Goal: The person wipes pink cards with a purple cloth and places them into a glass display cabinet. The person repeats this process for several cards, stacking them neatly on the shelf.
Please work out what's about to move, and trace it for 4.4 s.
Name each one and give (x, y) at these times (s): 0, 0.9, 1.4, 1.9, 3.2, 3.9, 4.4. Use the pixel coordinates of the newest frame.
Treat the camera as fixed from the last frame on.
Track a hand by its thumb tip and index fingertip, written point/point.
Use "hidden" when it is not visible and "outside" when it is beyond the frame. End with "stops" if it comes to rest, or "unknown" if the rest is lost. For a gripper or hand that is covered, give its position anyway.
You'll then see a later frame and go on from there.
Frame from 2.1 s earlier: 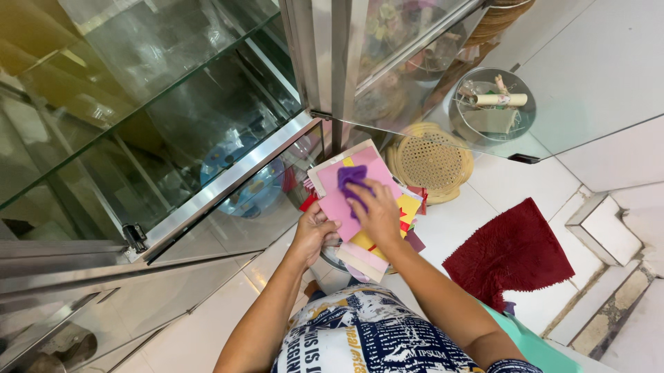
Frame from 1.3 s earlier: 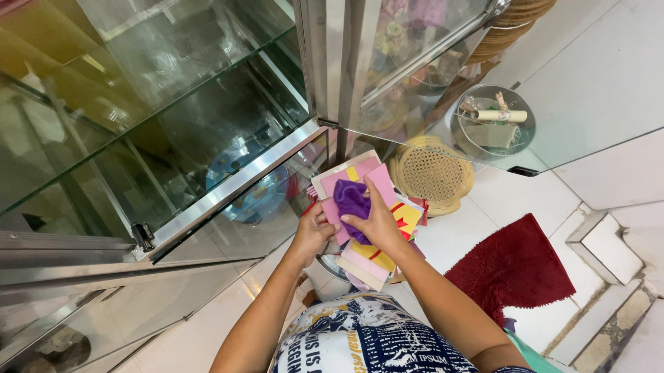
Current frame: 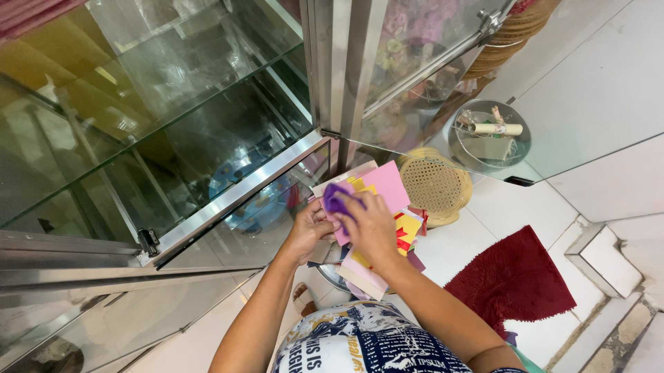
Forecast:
purple cloth: (338, 202) (309, 197) (356, 138) (304, 187) (314, 160) (323, 197) (359, 183)
pink cards with gold band and frame: (368, 197) (354, 178) (328, 186) (345, 171) (331, 178) (313, 173) (309, 154)
left hand: (338, 224)/(336, 201) (318, 211)/(312, 185) (300, 214)/(292, 181) (309, 206)/(302, 173) (298, 211)/(291, 176) (280, 211)/(269, 179) (286, 214)/(254, 167)
right hand: (337, 215)/(338, 196) (312, 212)/(305, 192) (352, 152)/(353, 129) (308, 203)/(299, 181) (316, 176)/(309, 154) (320, 210)/(315, 186) (360, 177)/(363, 155)

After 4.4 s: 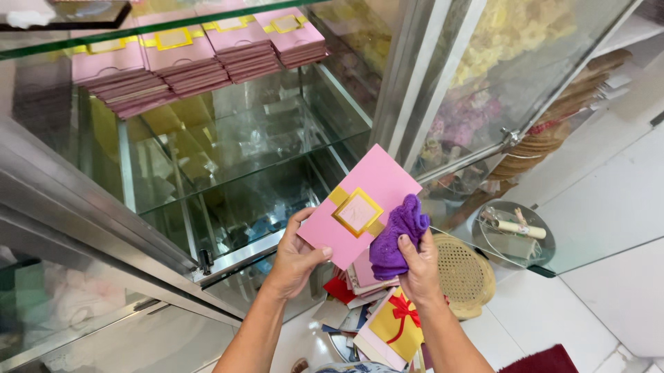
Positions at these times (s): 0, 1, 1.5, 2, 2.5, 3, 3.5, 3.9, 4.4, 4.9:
purple cloth: (397, 237) (362, 156) (317, 107) (306, 104) (308, 100) (305, 99) (305, 99) (307, 97) (322, 95) (321, 98)
pink cards with gold band and frame: (358, 209) (308, 154) (280, 121) (276, 125) stops
left hand: (334, 251)/(315, 209) (286, 170)/(261, 138) (272, 132)/(250, 110) (260, 117)/(243, 100) (224, 86)/(210, 92) (224, 89)/(210, 90) (224, 93)/(211, 94) stops
right hand: (399, 232)/(404, 216) (350, 147)/(351, 125) (295, 92)/(298, 83) (280, 94)/(287, 85) (289, 81)/(295, 76) (288, 77)/(294, 72) (290, 78)/(293, 74) (297, 75)/(300, 73) (319, 63)/(317, 66) (318, 68)/(315, 66)

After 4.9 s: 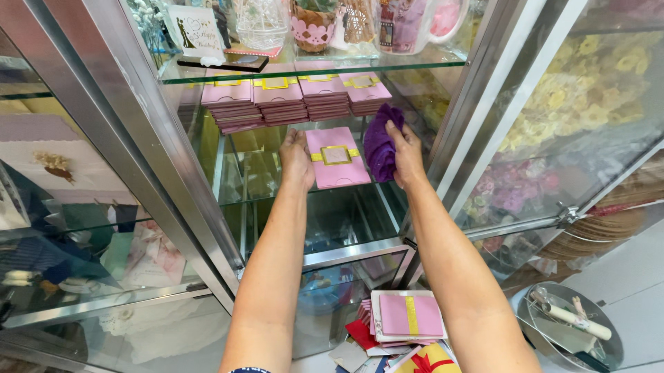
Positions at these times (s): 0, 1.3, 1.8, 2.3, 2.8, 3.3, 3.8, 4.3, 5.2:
purple cloth: (382, 143) (387, 186) (428, 288) (468, 325) (468, 342) (431, 355) (418, 348) (418, 344) (420, 339)
left hand: (303, 129)/(292, 128) (302, 129)/(292, 128) (297, 138)/(287, 119) (362, 200)/(370, 186) (413, 292)/(426, 288) (400, 313)/(400, 296) (394, 312)/(396, 298) (395, 311)/(390, 304) (389, 317)/(404, 309)
right hand: (385, 119)/(382, 117) (392, 168)/(385, 163) (431, 275)/(422, 263) (479, 312)/(467, 305) (476, 328)/(468, 323) (438, 336)/(432, 339) (426, 330)/(421, 336) (426, 327)/(420, 334) (425, 320)/(416, 328)

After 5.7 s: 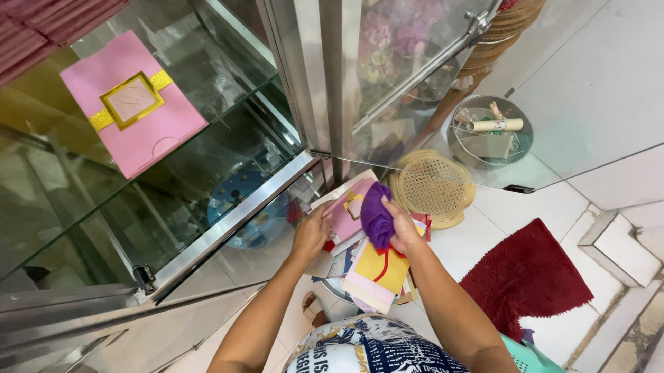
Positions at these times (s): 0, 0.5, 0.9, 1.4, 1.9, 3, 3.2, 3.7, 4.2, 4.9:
purple cloth: (377, 214) (359, 200) (333, 211) (352, 193) (344, 198) (350, 199) (373, 188) (321, 209) (346, 228) (342, 225)
left hand: (325, 223)/(335, 202) (321, 212)/(325, 205) (316, 208)/(324, 204) (315, 206)/(325, 203) (308, 210)/(320, 206) (307, 206)/(320, 203) (308, 207)/(320, 203) (311, 208)/(322, 208) (302, 209)/(314, 207) (309, 204)/(323, 201)
right hand: (379, 199)/(374, 197) (355, 202)/(363, 189) (332, 219)/(332, 204) (347, 204)/(351, 190) (343, 200)/(346, 188) (349, 208)/(351, 196) (372, 194)/(377, 181) (325, 225)/(323, 210) (348, 239)/(346, 225) (342, 237)/(341, 222)

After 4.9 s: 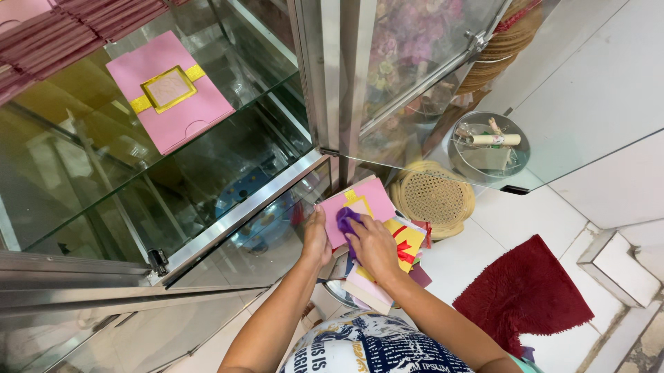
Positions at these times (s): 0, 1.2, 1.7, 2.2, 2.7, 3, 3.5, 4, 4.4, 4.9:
purple cloth: (349, 225) (346, 201) (371, 194) (334, 225) (367, 229) (394, 214) (388, 245) (360, 237) (335, 196) (255, 91)
pink cards with gold band and frame: (356, 211) (361, 219) (363, 217) (361, 216) (360, 216) (359, 214) (344, 204) (332, 194) (282, 164) (167, 72)
left hand: (318, 204)/(330, 202) (325, 208)/(338, 209) (326, 208)/(338, 208) (320, 210)/(333, 213) (321, 208)/(333, 208) (320, 203)/(333, 204) (292, 207)/(305, 201) (288, 220)/(268, 191) (247, 207)/(226, 161) (172, 128)/(123, 96)
right hand: (348, 236)/(347, 222) (347, 211)/(349, 199) (369, 203)/(373, 192) (335, 238)/(335, 225) (368, 238)/(368, 223) (390, 219)/(395, 207) (385, 232)/(378, 226) (351, 214)/(348, 201) (316, 180)/(310, 157) (207, 60)/(213, 42)

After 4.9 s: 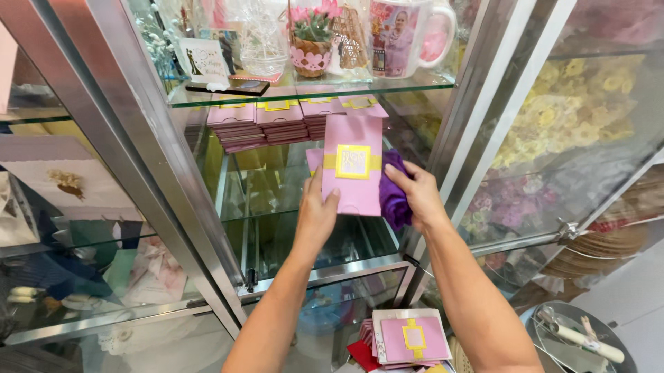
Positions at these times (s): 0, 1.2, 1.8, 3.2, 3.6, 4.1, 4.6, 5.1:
purple cloth: (395, 190) (375, 177) (370, 171) (369, 170) (368, 169) (366, 170) (367, 167) (391, 189)
pink cards with gold band and frame: (353, 164) (336, 166) (338, 169) stops
left hand: (336, 192)/(321, 167) (321, 178)/(312, 179) (319, 180)/(311, 180) (311, 173)/(304, 155) (306, 153)/(296, 146) (309, 150)/(299, 145) stops
right hand: (380, 165)/(383, 159) (352, 161)/(359, 154) (360, 154)/(364, 143) (349, 155)/(352, 149) (352, 153)/(356, 148) (349, 154)/(352, 150) (356, 151)/(358, 148) (390, 177)/(388, 166)

